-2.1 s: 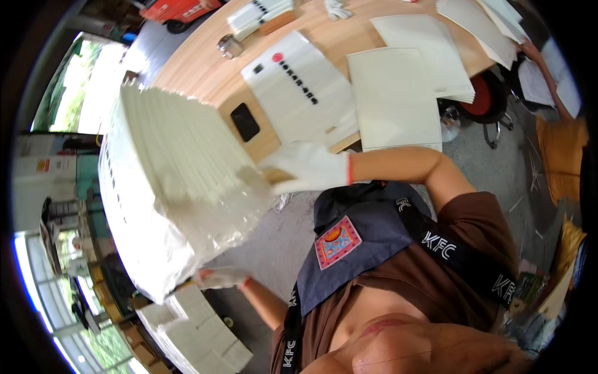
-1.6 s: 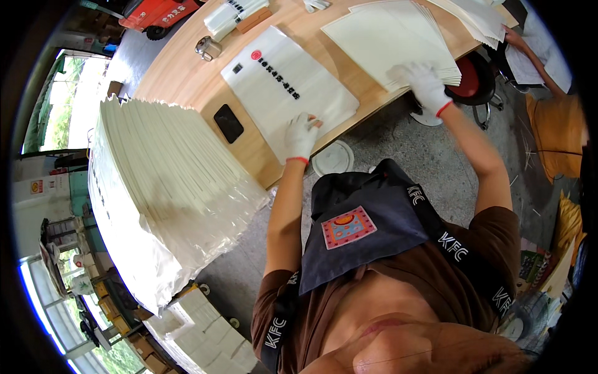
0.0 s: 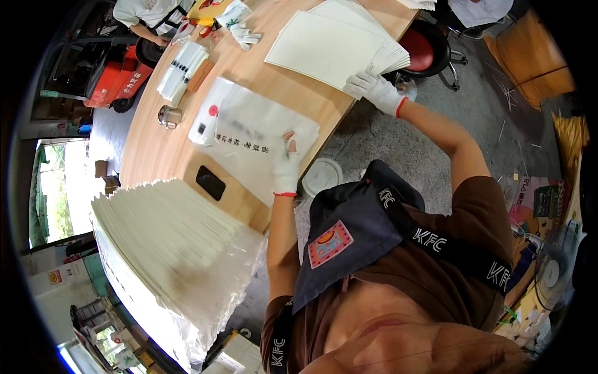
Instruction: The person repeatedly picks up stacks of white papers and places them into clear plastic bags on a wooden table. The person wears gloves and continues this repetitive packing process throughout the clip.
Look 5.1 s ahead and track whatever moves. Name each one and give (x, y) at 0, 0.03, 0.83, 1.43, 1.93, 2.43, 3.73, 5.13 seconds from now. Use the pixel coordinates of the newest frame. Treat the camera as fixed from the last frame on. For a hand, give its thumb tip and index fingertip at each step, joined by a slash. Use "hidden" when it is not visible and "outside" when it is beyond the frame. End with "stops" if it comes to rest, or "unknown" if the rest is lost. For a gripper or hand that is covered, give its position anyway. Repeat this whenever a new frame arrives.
stack of white papers: (322, 51) (323, 52) (343, 41) (333, 124) (334, 111) (264, 176) (280, 187) (137, 298)
clear printed plastic bag: (257, 142) (257, 142) (251, 141) (245, 149) (267, 177) (235, 201) (284, 187) (145, 305)
left hand: (292, 144)/(291, 136) (294, 144)/(293, 135) (313, 131)/(313, 124) (304, 142)/(305, 139) (343, 143)/(327, 121) (283, 179)/(276, 155) (309, 243)/(308, 247) (211, 338)/(207, 343)
right hand: (367, 92)/(347, 85) (367, 89)/(349, 82) (357, 89)/(351, 81) (372, 113)/(369, 97) (338, 121)/(342, 120) (316, 157)/(318, 143) (370, 183)/(377, 177) (173, 276)/(195, 270)

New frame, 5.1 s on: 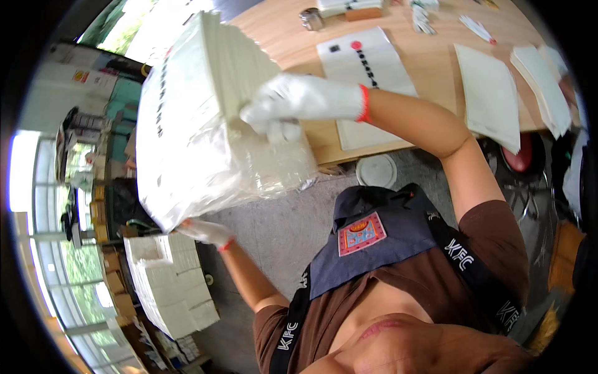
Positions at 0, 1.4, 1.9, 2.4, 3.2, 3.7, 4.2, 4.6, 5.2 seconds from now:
clear printed plastic bag: (171, 126) (168, 113) stops
stack of white papers: (488, 93) (488, 93) (488, 93) (493, 95) (452, 125) (385, 114) (408, 117) (380, 126) (382, 128)
clear printed plastic bag: (369, 70) (375, 80) (381, 95) (370, 94) (373, 118) (350, 98) (395, 82) (378, 116) (382, 131)
left hand: (191, 210)/(180, 212) (394, 88)/(395, 81) (399, 121)/(400, 116) (433, 131)/(432, 130) (434, 149)/(434, 122) (404, 125)/(407, 104) (439, 141)/(452, 133) (402, 181)/(403, 175) (352, 191)/(346, 193)
right hand: (253, 115)/(273, 132) (414, 120)/(412, 126) (442, 135)/(441, 132) (475, 130)/(477, 127) (452, 144)/(450, 143) (432, 140)/(436, 136) (411, 125)/(409, 114) (427, 154)/(433, 141) (429, 191)/(434, 190)

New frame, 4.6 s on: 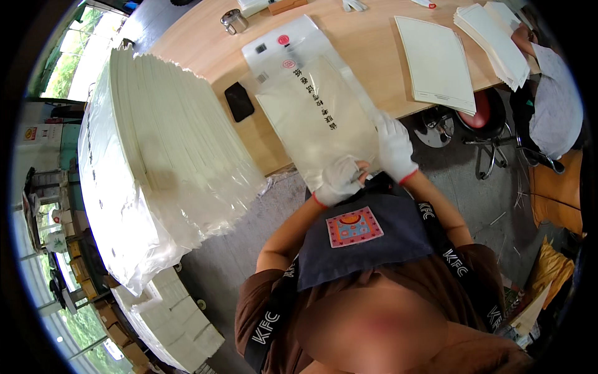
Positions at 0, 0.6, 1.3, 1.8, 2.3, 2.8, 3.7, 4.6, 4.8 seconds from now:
stack of white papers: (320, 122) (322, 124) (277, 113) (99, 153) (96, 159) stops
clear printed plastic bag: (316, 112) (323, 126) (282, 122) (101, 172) (96, 172) stops
stack of white papers: (435, 64) (435, 64) (435, 64) (435, 64) (435, 64) (435, 64) (439, 63) (401, 113) (404, 108)
clear printed plastic bag: (290, 47) (290, 47) (290, 47) (290, 47) (290, 47) (311, 76) (323, 75) (328, 99) (320, 110)
left hand: (355, 172)/(355, 166) (307, 194)/(301, 197) (291, 184)/(281, 179) (110, 258)/(107, 253) (331, 131)/(325, 123) (318, 87)/(314, 88) (339, 104)/(341, 99) (393, 142)/(384, 119) (378, 137)/(380, 114)
right hand: (376, 139)/(379, 125) (387, 175)/(392, 173) (337, 141)/(319, 142) (132, 161)/(161, 161) (345, 173)/(346, 180) (329, 102)/(328, 106) (411, 105)/(411, 96) (409, 121)/(403, 113) (407, 125)/(405, 123)

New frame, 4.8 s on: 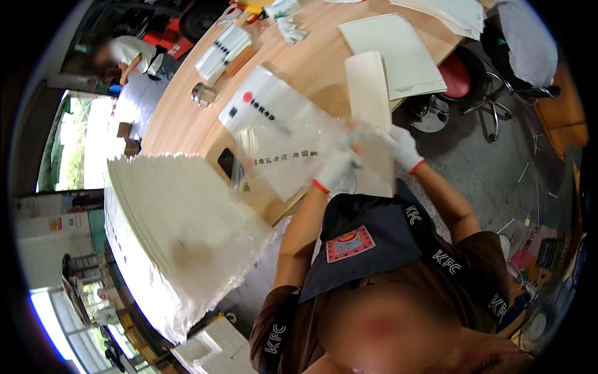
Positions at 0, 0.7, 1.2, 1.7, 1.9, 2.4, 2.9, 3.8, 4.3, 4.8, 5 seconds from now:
stack of white papers: (372, 117) (317, 138) (298, 161) (307, 172) (313, 170) (310, 143) (166, 204) (125, 254) stops
clear printed plastic bag: (290, 157) (251, 139) (275, 148) (299, 172) (310, 173) (313, 152) (171, 219) (128, 265) stops
clear printed plastic bag: (262, 106) (262, 106) (262, 106) (262, 106) (262, 106) (262, 106) (262, 106) (262, 106) (262, 106) (268, 130) (273, 126)
left hand: (355, 156)/(352, 132) (324, 191)/(323, 177) (343, 177)/(342, 168) (319, 235)/(315, 234) (325, 244)/(323, 243) (311, 218)/(311, 212) (197, 312)/(197, 312) (314, 159)/(310, 158) (293, 141)/(296, 142) (280, 132)/(282, 132) (256, 120)/(258, 119)
right hand: (378, 134)/(379, 130) (335, 140)/(328, 130) (338, 152)/(337, 134) (377, 170)/(384, 168) (396, 194)/(403, 194) (386, 142)/(385, 148) (253, 166)/(240, 166) (339, 200)/(344, 206) (298, 148)/(300, 152) (299, 129)/(308, 126) (332, 125)/(340, 120)

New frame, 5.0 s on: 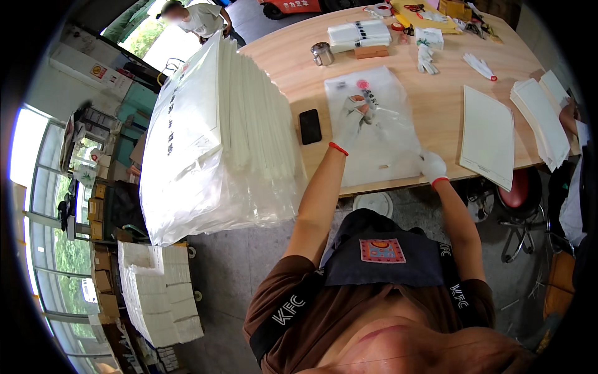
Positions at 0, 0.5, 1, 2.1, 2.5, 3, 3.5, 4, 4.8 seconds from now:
stack of white papers: (488, 136) (488, 136) (491, 138) (432, 144) (410, 172) (394, 151) (376, 179) (379, 157) (362, 139)
clear printed plastic bag: (376, 122) (419, 150) (379, 120) (392, 140) (367, 131) (381, 135) (378, 167) (379, 163) (363, 147)
left hand: (368, 107)/(369, 107) (428, 210)/(440, 201) (401, 153)/(406, 149) (373, 126)/(372, 110) (386, 196)/(393, 174) (406, 172)/(411, 168) (339, 212)/(334, 215) (340, 224)/(336, 225) (364, 185)/(355, 184)
right hand: (414, 155)/(422, 156) (402, 188)/(400, 185) (457, 164)/(462, 157) (446, 187)/(452, 182) (419, 169)/(419, 166) (394, 183)/(397, 171) (416, 217)/(422, 217) (416, 228)/(424, 230) (399, 190)/(390, 187)

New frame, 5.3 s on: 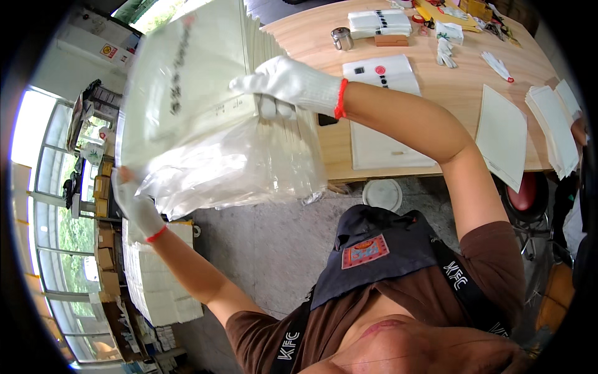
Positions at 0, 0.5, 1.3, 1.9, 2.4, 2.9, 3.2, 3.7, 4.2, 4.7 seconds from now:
stack of white papers: (192, 84) (226, 73) stops
clear printed plastic bag: (189, 96) (232, 78) stops
stack of white papers: (503, 134) (503, 134) (503, 134) (503, 134) (508, 144) (486, 163) (475, 170) (460, 131) (422, 158) (401, 143)
clear printed plastic bag: (388, 93) (388, 93) (400, 110) (430, 129) (417, 112) (409, 127) (424, 136) (411, 130) (411, 98) (405, 118)
left hand: (124, 180)/(130, 170) (360, 177)/(355, 170) (396, 136)/(392, 139) (431, 176)/(439, 169) (415, 147)/(417, 145) (442, 158)/(443, 159) (431, 172)/(438, 160) (377, 96)/(389, 82) (400, 182)/(408, 169) (409, 181)/(411, 175)
right hand: (235, 84)/(257, 104) (376, 192)/(376, 203) (404, 141)/(397, 147) (402, 161)/(403, 146) (521, 181)/(528, 189) (483, 215)/(482, 213) (474, 183)/(468, 174) (466, 182)/(471, 179) (433, 156)/(425, 155) (420, 180)/(428, 163)

